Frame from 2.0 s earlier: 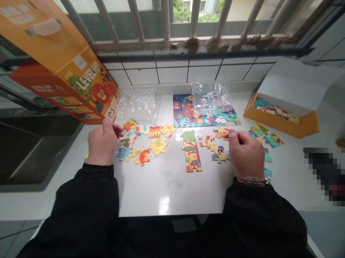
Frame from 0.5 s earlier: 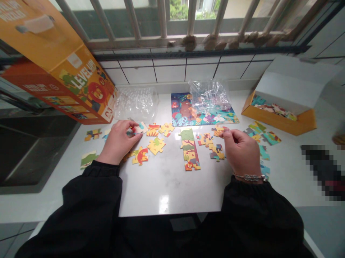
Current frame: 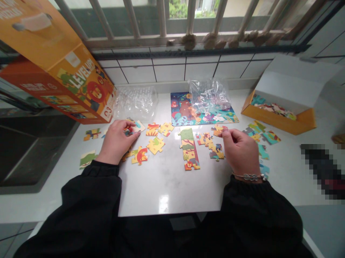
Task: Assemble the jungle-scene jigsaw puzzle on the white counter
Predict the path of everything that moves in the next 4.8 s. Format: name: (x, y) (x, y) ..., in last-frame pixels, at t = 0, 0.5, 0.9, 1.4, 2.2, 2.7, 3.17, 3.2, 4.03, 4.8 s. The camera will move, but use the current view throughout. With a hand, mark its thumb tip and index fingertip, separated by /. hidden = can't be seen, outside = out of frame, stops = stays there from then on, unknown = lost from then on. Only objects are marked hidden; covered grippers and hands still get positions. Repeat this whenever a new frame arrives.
left hand: (138, 132)/(134, 129) (135, 131)/(136, 128) (135, 131)/(136, 128) (135, 131)/(136, 128) (137, 131)/(132, 126) (132, 127)/(133, 128) (131, 127)/(135, 128) (131, 127)/(135, 128) (141, 132)/(140, 126) (152, 136)/(150, 126)

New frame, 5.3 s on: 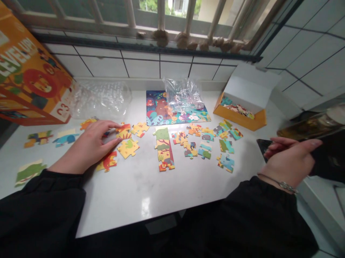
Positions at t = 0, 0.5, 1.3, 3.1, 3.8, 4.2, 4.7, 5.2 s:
yellow-orange corner puzzle piece: (88, 124) (88, 124) (88, 124) hidden (166, 178) (169, 183) stops
left hand: (121, 138)/(121, 128) (120, 140)/(121, 131) (131, 155)/(136, 149) unknown

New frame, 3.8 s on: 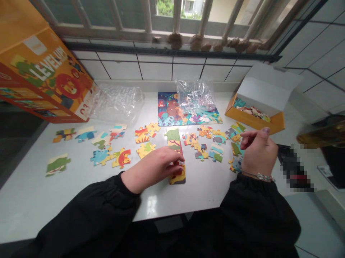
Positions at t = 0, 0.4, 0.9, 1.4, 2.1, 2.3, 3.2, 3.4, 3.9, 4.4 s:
yellow-orange corner puzzle piece: (177, 178) (181, 183) (182, 183) (182, 184) (181, 184) (183, 183) (180, 184) (181, 184) (184, 184) (185, 184)
joined puzzle strip with tree picture: (175, 145) (175, 145) (175, 145) (175, 145) (175, 145) (175, 145) (177, 149) (178, 149) (182, 150) (181, 151)
left hand: (181, 169)/(184, 165) (183, 172)/(181, 170) (184, 180)/(175, 170) (184, 181)/(176, 171) (178, 170)/(178, 175) (181, 173)/(181, 177) (174, 159)/(174, 156) (174, 160)/(175, 158) (180, 161)/(181, 159) (178, 157)/(181, 154)

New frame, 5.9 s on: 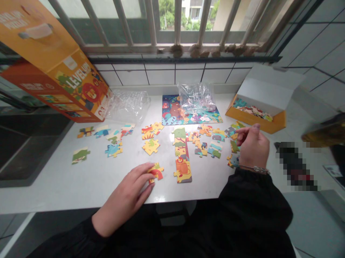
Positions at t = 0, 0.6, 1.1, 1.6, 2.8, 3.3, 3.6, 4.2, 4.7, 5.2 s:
puzzle piece with red lion mane: (155, 172) (166, 159) (170, 157) (154, 172) (170, 157) (170, 158) (171, 158) (172, 159) (172, 158) hidden
left hand: (150, 185)/(155, 179) (166, 164)/(169, 159) (168, 163)/(176, 159) (151, 176)/(158, 173) (169, 163)/(178, 159) (169, 161)/(175, 156) (170, 162)/(177, 158) (171, 162)/(175, 156) (172, 163)/(178, 157) (178, 167)/(180, 157)
right hand: (260, 122)/(236, 133) (259, 121)/(236, 133) (257, 120)/(235, 133) (254, 120)/(234, 133) (254, 121)/(232, 133) (252, 120)/(232, 133) (252, 120)/(232, 133) (251, 120)/(232, 133) stops

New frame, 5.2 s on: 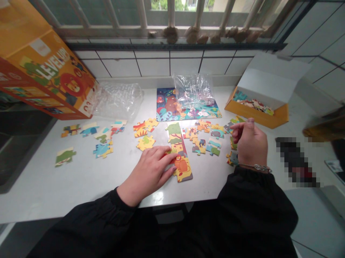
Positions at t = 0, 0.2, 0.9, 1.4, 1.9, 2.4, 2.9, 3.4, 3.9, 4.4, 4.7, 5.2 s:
left hand: (174, 167)/(176, 157) (178, 177)/(177, 156) (174, 177)/(175, 154) (173, 176)/(175, 154) (173, 177)/(175, 154) (174, 179)/(174, 154) (184, 238)/(175, 235) outside/(169, 252) (138, 134)/(137, 120) (134, 135)/(137, 129) (145, 130)/(145, 119) (150, 130)/(151, 120)
right hand: (252, 115)/(231, 130) (252, 116)/(231, 130) (245, 117)/(228, 129) (188, 131)/(192, 123) (206, 121)/(201, 118) (239, 119)/(229, 121) (237, 167)/(231, 174) (201, 177)/(201, 184) (202, 177)/(201, 185) (200, 176)/(200, 183) stops

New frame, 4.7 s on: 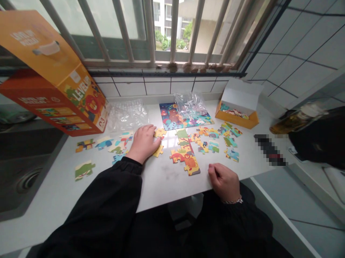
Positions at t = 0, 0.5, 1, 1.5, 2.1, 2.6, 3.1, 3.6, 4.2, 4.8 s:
yellow spotted puzzle piece: (160, 133) (160, 133) (159, 134) (162, 134) (182, 167) (180, 167) (180, 168) (180, 164) (162, 135) (168, 137)
left hand: (158, 138)/(156, 129) (162, 137)/(161, 129) (162, 138)/(156, 130) (161, 136)/(156, 132) (180, 168)/(184, 160) (180, 165)/(182, 160) (181, 164)/(181, 162) (180, 162)/(182, 158) (161, 137)/(158, 134) (172, 145)/(169, 141)

